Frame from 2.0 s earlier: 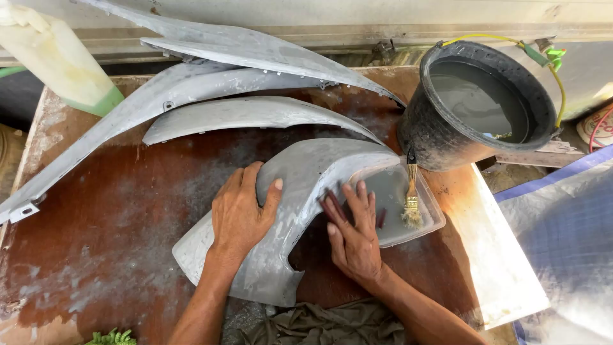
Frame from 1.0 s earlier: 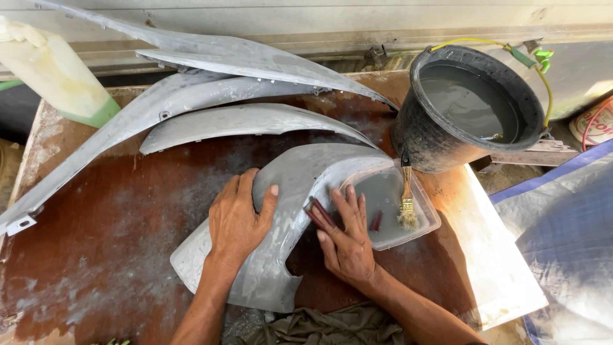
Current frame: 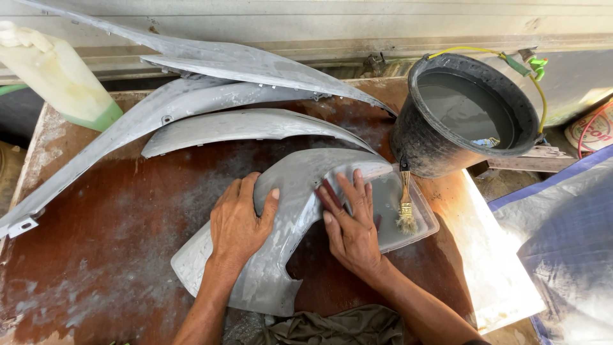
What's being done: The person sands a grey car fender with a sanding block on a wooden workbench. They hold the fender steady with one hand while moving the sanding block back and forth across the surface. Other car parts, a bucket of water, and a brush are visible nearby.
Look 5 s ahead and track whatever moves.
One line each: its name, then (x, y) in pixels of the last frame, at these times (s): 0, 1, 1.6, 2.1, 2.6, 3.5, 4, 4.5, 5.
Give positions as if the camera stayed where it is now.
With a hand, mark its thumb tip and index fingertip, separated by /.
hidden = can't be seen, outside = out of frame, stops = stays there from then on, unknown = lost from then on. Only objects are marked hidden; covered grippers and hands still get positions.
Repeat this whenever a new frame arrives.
folded maroon sanding block: (329, 196) (335, 180) (322, 202) (327, 196) (336, 207) (330, 209) (321, 215) (312, 230) (320, 217)
right hand: (326, 213)/(318, 187) (334, 195)/(327, 170) (321, 214)/(311, 191) (324, 210)/(318, 184) (328, 226)/(326, 199) (325, 224)/(320, 199) (316, 230)/(311, 206) (311, 245)/(304, 223) (316, 228)/(309, 206)

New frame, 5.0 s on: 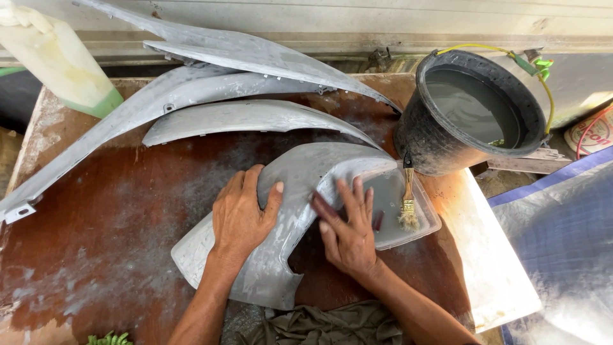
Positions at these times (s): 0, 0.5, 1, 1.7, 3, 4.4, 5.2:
folded maroon sanding block: (325, 209) (331, 200) (322, 214) (331, 180) (336, 171) (313, 219) (316, 214)
right hand: (321, 221)/(313, 198) (324, 214)/(321, 190) (316, 228)/(311, 206) (327, 198)/(321, 172) (337, 185)/(328, 163) (309, 233)/(301, 212) (314, 230)/(305, 208)

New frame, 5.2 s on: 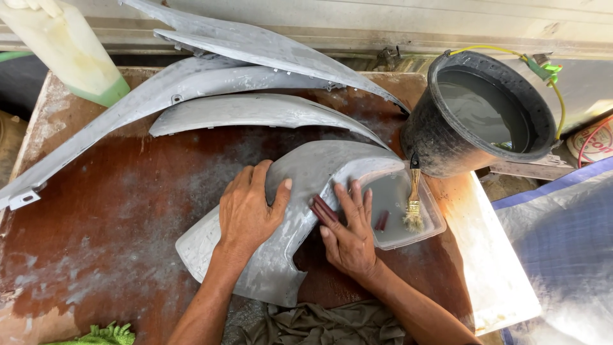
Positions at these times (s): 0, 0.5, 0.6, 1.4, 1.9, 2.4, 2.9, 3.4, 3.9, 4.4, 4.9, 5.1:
wide grey fender panel: (282, 213) (283, 213) (283, 212) (289, 211) (293, 207) (292, 206) (292, 205) (292, 208) stops
folded maroon sanding block: (325, 211) (332, 201) (332, 200) (371, 185) (369, 188) (366, 187) (368, 187) (410, 196) (393, 199) (394, 183) (352, 156) (349, 162)
left hand: (288, 181)/(268, 165) (290, 180)/(270, 165) (289, 181)/(270, 165) (299, 188)/(276, 157) (328, 211)/(295, 160) (319, 212)/(294, 160) (321, 220)/(297, 163) (405, 271)/(396, 239) (409, 238)/(389, 218) (402, 233)/(388, 209) (352, 230)/(342, 190) (322, 215)/(304, 177)
right hand: (322, 226)/(314, 204) (330, 216)/(322, 193) (327, 217)/(319, 191) (372, 200)/(361, 174) (370, 205)/(358, 179) (368, 204)/(356, 181) (371, 203)/(357, 180) (408, 208)/(399, 193) (393, 215)/(392, 212) (394, 194)/(405, 201) (353, 165)/(356, 167) (349, 179)/(349, 177)

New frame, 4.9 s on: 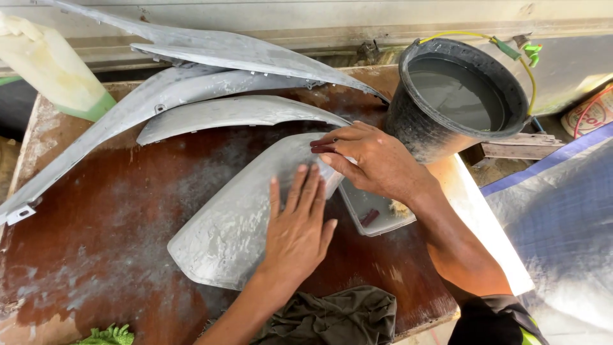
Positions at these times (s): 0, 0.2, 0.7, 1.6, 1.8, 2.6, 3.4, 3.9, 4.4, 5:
folded maroon sanding block: (324, 147) (324, 154) (320, 172) (330, 189) (323, 190) (307, 209) (301, 215) (307, 201) (292, 239) (289, 248)
left hand: (334, 220)/(322, 182) (303, 207)/(283, 172) (275, 187)/(254, 157) (276, 186)/(255, 158) (277, 187)/(256, 158) (276, 186)/(256, 159) (267, 185)/(256, 162) (269, 188)/(254, 164) (264, 188)/(252, 164) (262, 183)/(243, 165)
right hand: (324, 156)/(330, 158) (325, 170)/(327, 169) (319, 189)/(312, 168) (319, 198)/(323, 189) (315, 196)/(321, 197) (297, 232)/(296, 197) (300, 232)/(290, 204) (303, 216)/(301, 188) (294, 253)/(280, 233) (296, 261)/(279, 243)

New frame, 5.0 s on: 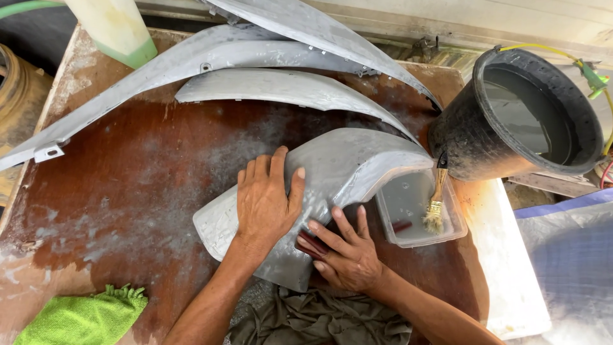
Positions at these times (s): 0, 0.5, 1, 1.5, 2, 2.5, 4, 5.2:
folded maroon sanding block: (312, 244) (311, 242) (317, 247) (314, 236) (317, 251) (321, 219) (339, 201) (356, 160)
right hand: (317, 260)/(302, 237) (315, 259)/(302, 236) (322, 261)/(308, 240) (315, 253)/(303, 227) (322, 264)/(306, 244) (323, 232)/(312, 206) (338, 216)/(327, 190) (355, 172)/(345, 153)

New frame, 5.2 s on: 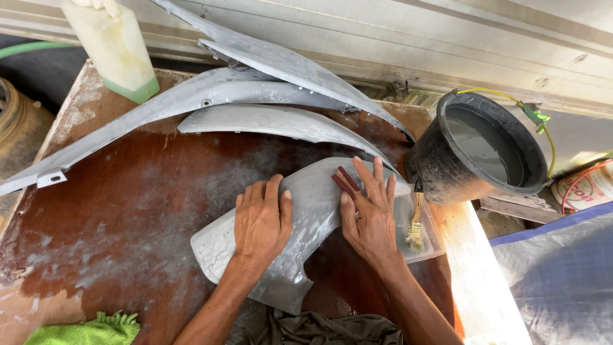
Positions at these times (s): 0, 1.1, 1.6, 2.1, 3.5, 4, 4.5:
folded maroon sanding block: (346, 183) (343, 202) (344, 196) (345, 182) (344, 185) (342, 201) (344, 200)
left hand: (286, 193)/(280, 178) (304, 169)/(296, 187) (304, 170)/(298, 189) (301, 170)/(296, 188) stops
right hand: (345, 194)/(336, 176) (339, 216)/(333, 191) (344, 208)/(336, 186) (344, 193)/(335, 177) (343, 197)/(335, 180) (339, 214)/(331, 189) (342, 212)/(335, 191)

